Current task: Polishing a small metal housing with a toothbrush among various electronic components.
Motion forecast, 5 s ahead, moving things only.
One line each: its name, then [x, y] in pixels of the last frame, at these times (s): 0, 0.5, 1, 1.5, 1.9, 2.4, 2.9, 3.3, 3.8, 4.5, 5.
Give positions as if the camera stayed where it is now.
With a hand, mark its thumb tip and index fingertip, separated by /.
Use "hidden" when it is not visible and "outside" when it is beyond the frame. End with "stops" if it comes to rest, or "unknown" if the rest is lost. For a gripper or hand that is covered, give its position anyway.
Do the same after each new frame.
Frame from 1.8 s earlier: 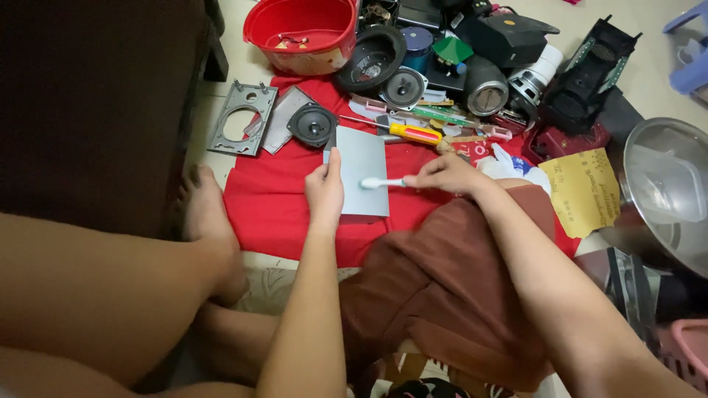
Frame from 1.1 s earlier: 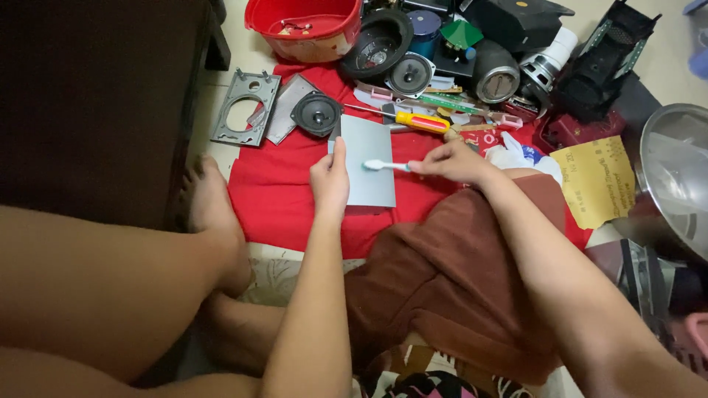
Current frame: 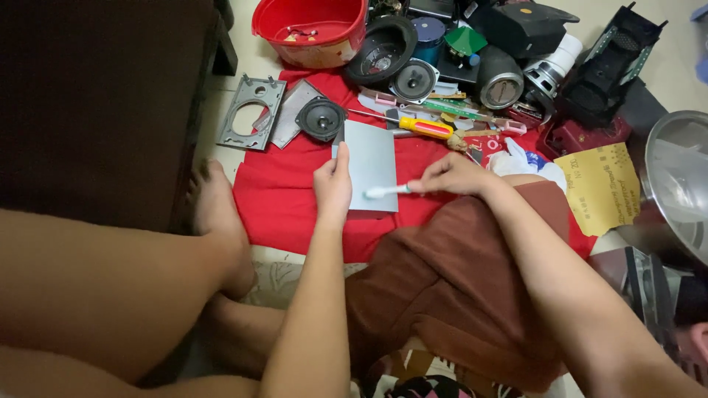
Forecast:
white and teal toothbrush: [408, 189] [412, 167] [412, 185] [410, 186] [409, 185] [405, 186] [409, 194] stops
left hand: [343, 149]/[348, 162] [342, 148]/[347, 163] [346, 149]/[352, 172] [345, 154]/[346, 174] [345, 156]/[345, 170] [347, 146]/[342, 159] [355, 107]/[352, 99] [368, 109]/[352, 96] [346, 125]/[329, 108] [351, 141]/[332, 122] [330, 128]/[317, 113]
right hand: [412, 191]/[420, 189] [419, 169]/[430, 173] [418, 187]/[429, 189] [418, 189]/[428, 190] [416, 188]/[427, 190] [413, 188]/[425, 191] [415, 196]/[426, 198] stops

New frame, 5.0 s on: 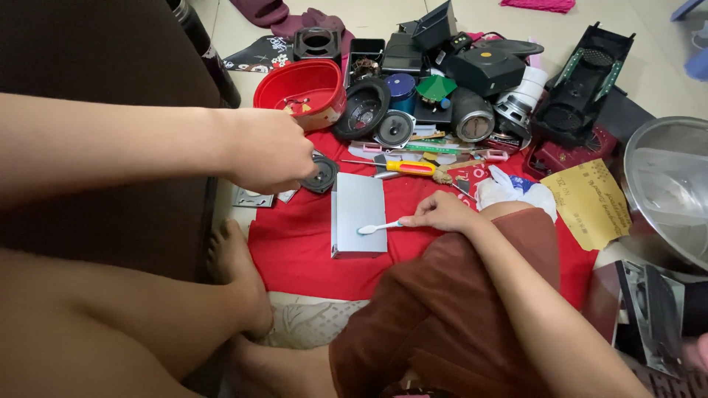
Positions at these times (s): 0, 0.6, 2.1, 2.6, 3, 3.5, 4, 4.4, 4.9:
white and teal toothbrush: [400, 223] [404, 216] [387, 192] [393, 205] [396, 212] [413, 199] [424, 189] [415, 206] [424, 193]
left hand: [291, 182]/[280, 170] [300, 138]/[289, 129] [313, 219]/[328, 231] [319, 181]/[329, 188] [325, 195]/[341, 209] [338, 198]/[349, 223] [338, 193]/[337, 227] stops
right hand: [404, 225]/[416, 226] [411, 216]/[422, 219] [391, 198]/[394, 198] [375, 217]/[398, 219] [376, 227]/[406, 221] [391, 213]/[412, 208] [404, 193]/[423, 195] [397, 220]/[419, 213] [401, 199]/[423, 201]

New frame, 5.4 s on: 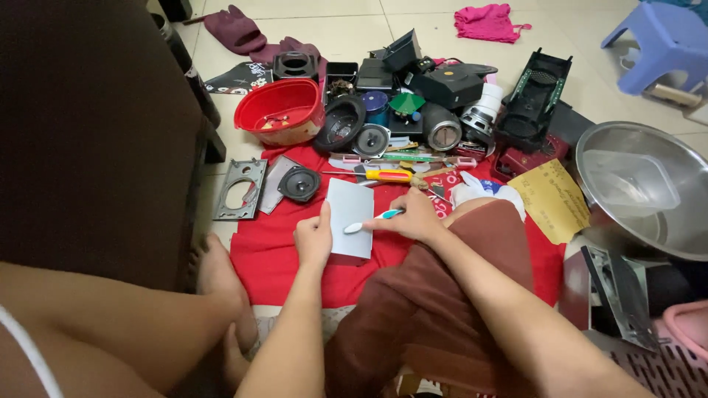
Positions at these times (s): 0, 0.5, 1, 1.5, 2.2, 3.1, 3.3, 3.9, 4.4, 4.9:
white and teal toothbrush: [389, 214] [390, 206] [386, 207] [378, 214] [385, 209] [389, 207] [387, 207] [386, 206] [386, 204] [375, 216]
right hand: [368, 227]/[391, 225] [370, 212]/[394, 214] [365, 214]/[393, 222] [361, 225]/[389, 224] [364, 218]/[394, 223] [367, 211]/[395, 222] [368, 214]/[392, 221] [366, 208]/[393, 219] [364, 208]/[391, 218] [354, 226]/[380, 229]

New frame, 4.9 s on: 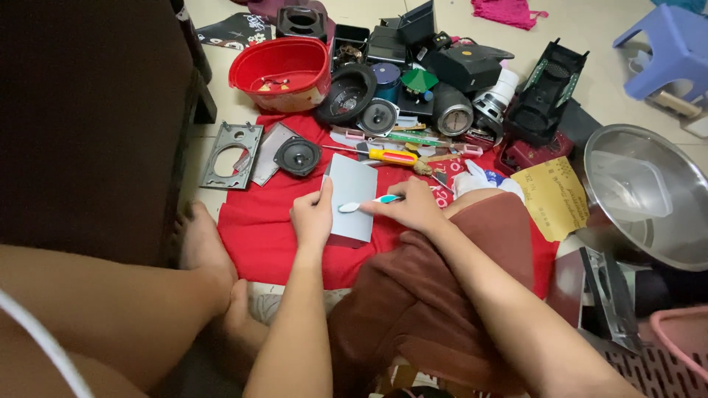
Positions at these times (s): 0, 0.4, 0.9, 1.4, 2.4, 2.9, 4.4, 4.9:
white and teal toothbrush: [386, 199] [388, 196] [392, 194] [395, 190] [388, 200] [391, 195] [412, 184] [401, 187]
left hand: [330, 183]/[335, 204] [330, 184]/[335, 207] [329, 183]/[335, 203] [328, 182]/[334, 205] [333, 185]/[331, 218] [330, 184]/[332, 215] [305, 171]/[309, 193] [350, 171]/[344, 179]
right hand: [364, 208]/[390, 213] [365, 204]/[391, 211] [369, 198]/[393, 207] [374, 193]/[398, 203] [370, 205]/[395, 212] [370, 199]/[390, 208] [395, 181]/[410, 196] [389, 184]/[402, 208]

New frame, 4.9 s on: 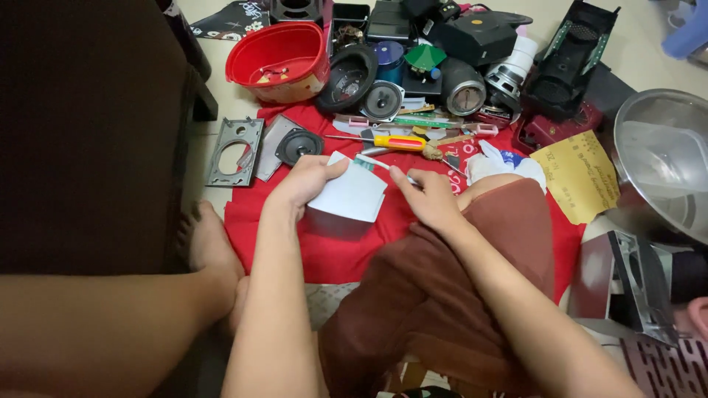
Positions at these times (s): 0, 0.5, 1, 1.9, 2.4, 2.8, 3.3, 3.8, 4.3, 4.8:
silver metal speaker housing: [346, 195] [347, 183] [331, 204] stops
white and teal toothbrush: [405, 176] [409, 172] [402, 176] [383, 184] [366, 206] [391, 174] [376, 188] stops
left hand: [350, 161]/[345, 169] [317, 132]/[325, 158] [280, 210]/[297, 218] [273, 214]/[276, 219] [279, 220]/[282, 222] [280, 222]/[282, 223] stops
right hand: [392, 173]/[406, 198] [401, 167]/[407, 188] [394, 172]/[407, 191] [371, 190]/[391, 193] [356, 212]/[374, 205] [383, 180]/[397, 183] [367, 194]/[382, 192] stops

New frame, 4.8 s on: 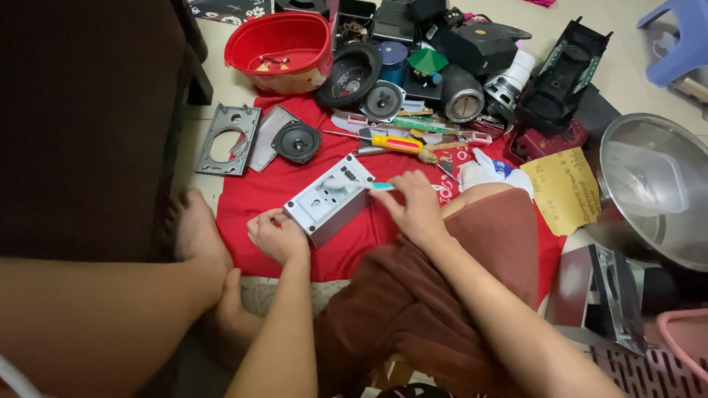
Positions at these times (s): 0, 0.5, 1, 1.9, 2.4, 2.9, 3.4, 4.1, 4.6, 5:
silver metal speaker housing: [330, 200] [344, 205] [351, 183] [345, 180] stops
white and teal toothbrush: [381, 187] [389, 183] [418, 167] [406, 186] [411, 161] [405, 158] [393, 180] [398, 170] [432, 137] [403, 159]
left hand: [279, 216]/[282, 214] [331, 256]/[290, 198] [358, 226]/[319, 188] [353, 224]/[310, 187] stops
right hand: [373, 193]/[388, 190] [380, 190]/[393, 188] [404, 169]/[415, 169] [393, 192]/[406, 187] [411, 165]/[412, 162] [414, 166]/[413, 165] [405, 184]/[401, 179] [408, 177]/[406, 170] [440, 148]/[438, 146] [413, 167]/[412, 163]

